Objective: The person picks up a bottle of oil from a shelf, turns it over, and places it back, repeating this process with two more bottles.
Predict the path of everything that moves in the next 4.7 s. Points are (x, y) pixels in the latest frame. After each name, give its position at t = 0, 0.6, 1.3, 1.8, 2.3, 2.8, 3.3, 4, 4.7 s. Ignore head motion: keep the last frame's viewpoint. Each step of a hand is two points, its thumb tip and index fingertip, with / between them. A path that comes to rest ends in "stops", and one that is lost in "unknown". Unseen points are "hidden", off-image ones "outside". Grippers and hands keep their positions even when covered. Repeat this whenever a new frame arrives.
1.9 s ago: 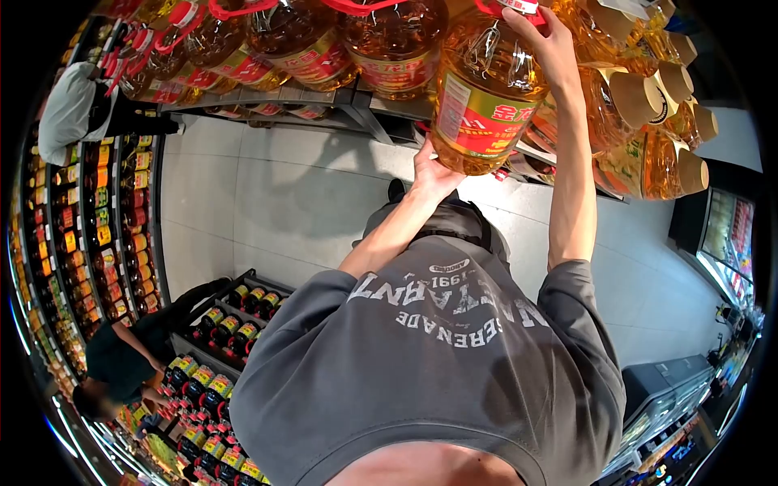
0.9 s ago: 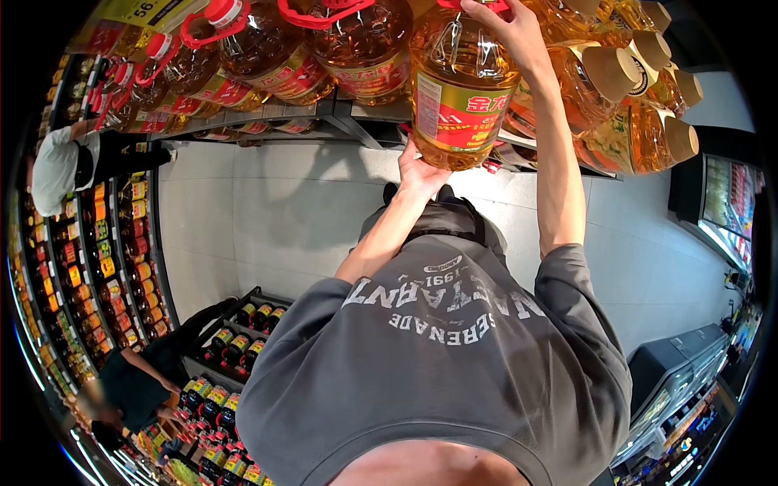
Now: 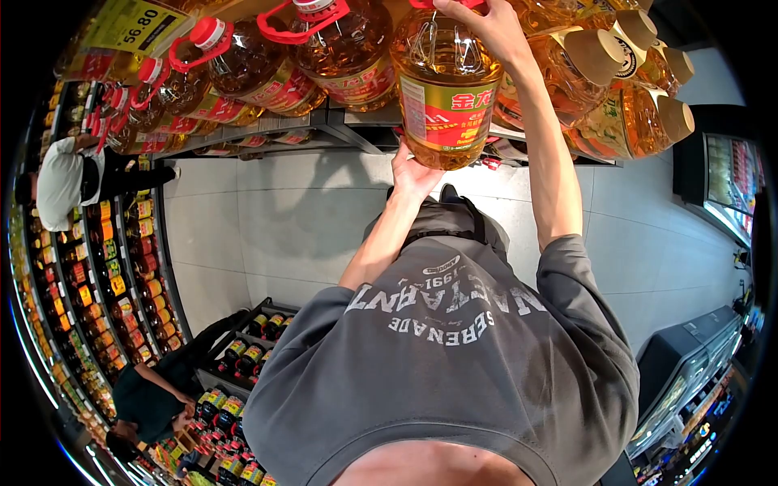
left hand: (403, 133)/(434, 129) (399, 135)/(433, 129) (395, 132)/(428, 128) (398, 133)/(418, 118) (392, 132)/(419, 122) (377, 119)/(398, 117) (390, 128)/(408, 118) stops
right hand: outside outside (445, 5)/outside (458, 1)/(499, 16) (455, 13)/(478, 1) (465, 14)/(466, 0) stops

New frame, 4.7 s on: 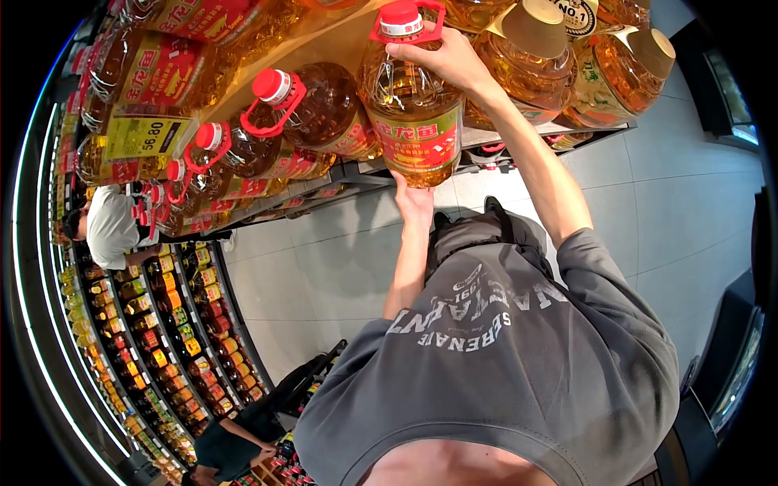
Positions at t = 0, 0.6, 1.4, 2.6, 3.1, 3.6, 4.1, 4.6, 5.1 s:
oil bottle with red cap and red-gold label: (412, 107) (409, 114) (409, 113) (407, 77) (407, 81) (408, 88) (396, 99) (397, 102) (399, 106)
left hand: (392, 171)/(408, 154) (410, 179)/(422, 166) (417, 165)/(460, 169) (406, 127)/(441, 119) (406, 130)/(442, 120) (410, 134)/(443, 120) (454, 181)/(467, 172) (446, 207)/(457, 197) (378, 241)/(385, 232)
right hand: (392, 54)/(398, 37) (384, 80)/(383, 51) (389, 115)/(379, 66) (393, 64)/(403, 22) (402, 57)/(408, 19) (407, 48)/(405, 22) (407, 47)/(403, 24) (408, 46)/(404, 23) (439, 46)/(441, 29)

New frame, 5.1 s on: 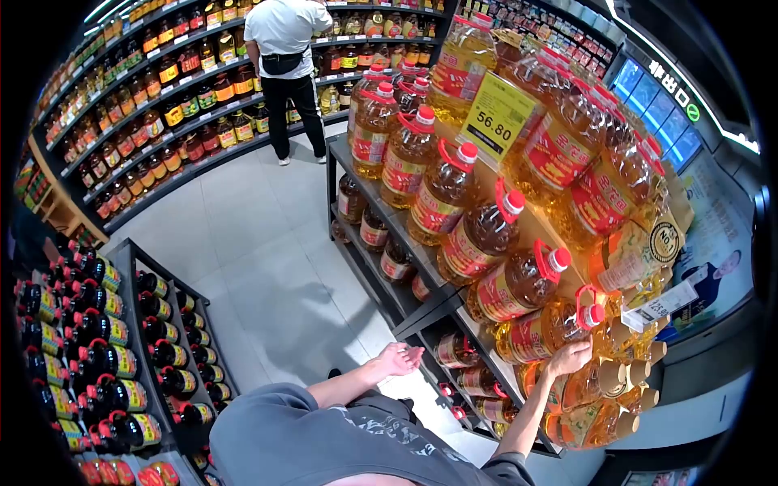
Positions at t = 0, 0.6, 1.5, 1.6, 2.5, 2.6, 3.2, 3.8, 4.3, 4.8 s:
left hand: (406, 344)/(417, 347) (334, 309)/(346, 304) (310, 212)/(322, 208) (311, 216)/(322, 213) (271, 182)/(279, 178) (268, 179)/(275, 173) (279, 143)/(287, 140) (305, 128)/(312, 128) (322, 103)/(327, 104) (343, 105)/(347, 105)
right hand: (588, 342)/(592, 337) (395, 312)/(396, 308) (342, 211)/(340, 215) (337, 207)/(336, 210) (281, 172)/(285, 175) (278, 170)/(282, 173) (298, 136)/(302, 141) (321, 125)/(323, 131) (321, 111)/(323, 116) (345, 103)/(350, 107)

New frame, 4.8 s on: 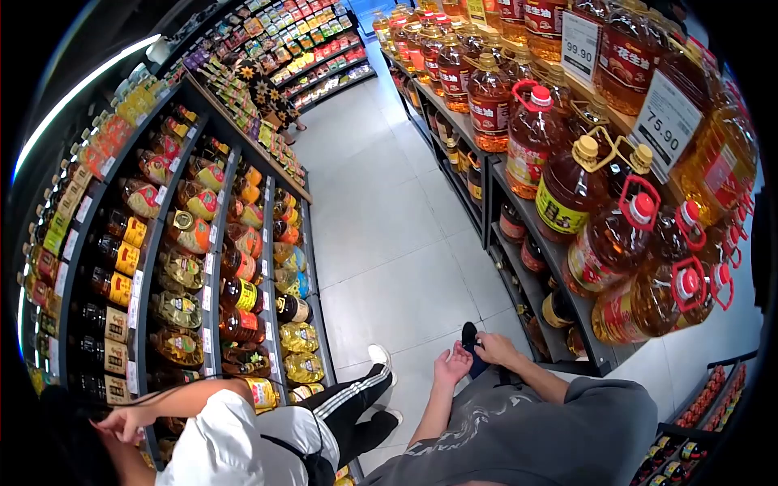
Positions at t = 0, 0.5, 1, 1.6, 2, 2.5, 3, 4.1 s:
left hand: (448, 349)/(456, 342) (399, 276)/(408, 268) (431, 233)/(441, 227) (419, 143)/(427, 142) (468, 64)/(474, 64) (482, 78)/(494, 88) (490, 81)/(500, 89) (478, 98)/(484, 101)
right hand: (477, 348)/(480, 338) (463, 260)/(464, 249) (482, 186)/(491, 173) (480, 85)/(499, 73) (481, 71)/(497, 62) (480, 71)/(498, 64) (478, 64)/(494, 66) (468, 68)/(483, 65)

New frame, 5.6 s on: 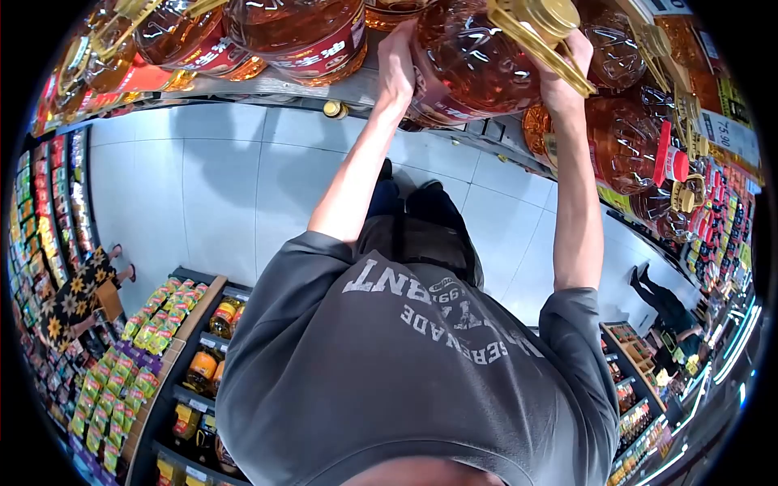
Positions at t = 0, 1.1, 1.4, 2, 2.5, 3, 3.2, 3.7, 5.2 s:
peanut oil bottle with gold cap and dark red label: (474, 61) (464, 73) (471, 68) (478, 74) (457, 84) (454, 80) (456, 76) (439, 68) (425, 57)
left hand: (398, 28)/(426, 22) (396, 21)/(424, 23) (396, 44)/(413, 43) (388, 97)/(415, 85) (385, 119)/(409, 104) (377, 107)/(405, 92) (374, 110)/(395, 93) (366, 98)/(387, 84) (337, 97)/(359, 84)
right hand: (521, 32)/(525, 22) (502, 23)/(514, 3) (512, 11)/outside (541, 25)/(539, 9) outside outside outside outside outside

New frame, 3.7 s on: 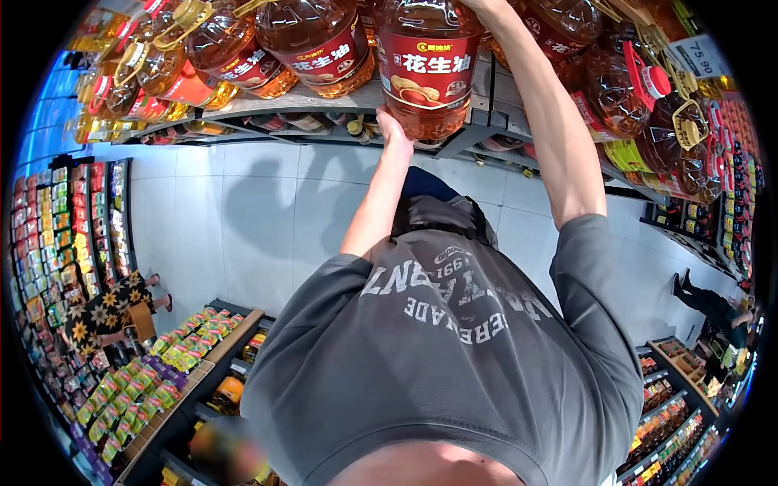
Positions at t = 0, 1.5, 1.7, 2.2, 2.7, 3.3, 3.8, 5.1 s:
peanut oil bottle with gold cap and dark red label: (428, 58) (412, 49) (413, 47) (422, 55) (434, 60) (467, 67) (463, 65) (411, 37)
left hand: (378, 103)/(397, 92) (351, 98)/(371, 91) (351, 99)/(369, 91) (371, 117)/(385, 109) (399, 131)/(417, 120) (439, 131)/(453, 129) (437, 132)/(452, 131) (380, 87)/(412, 110)

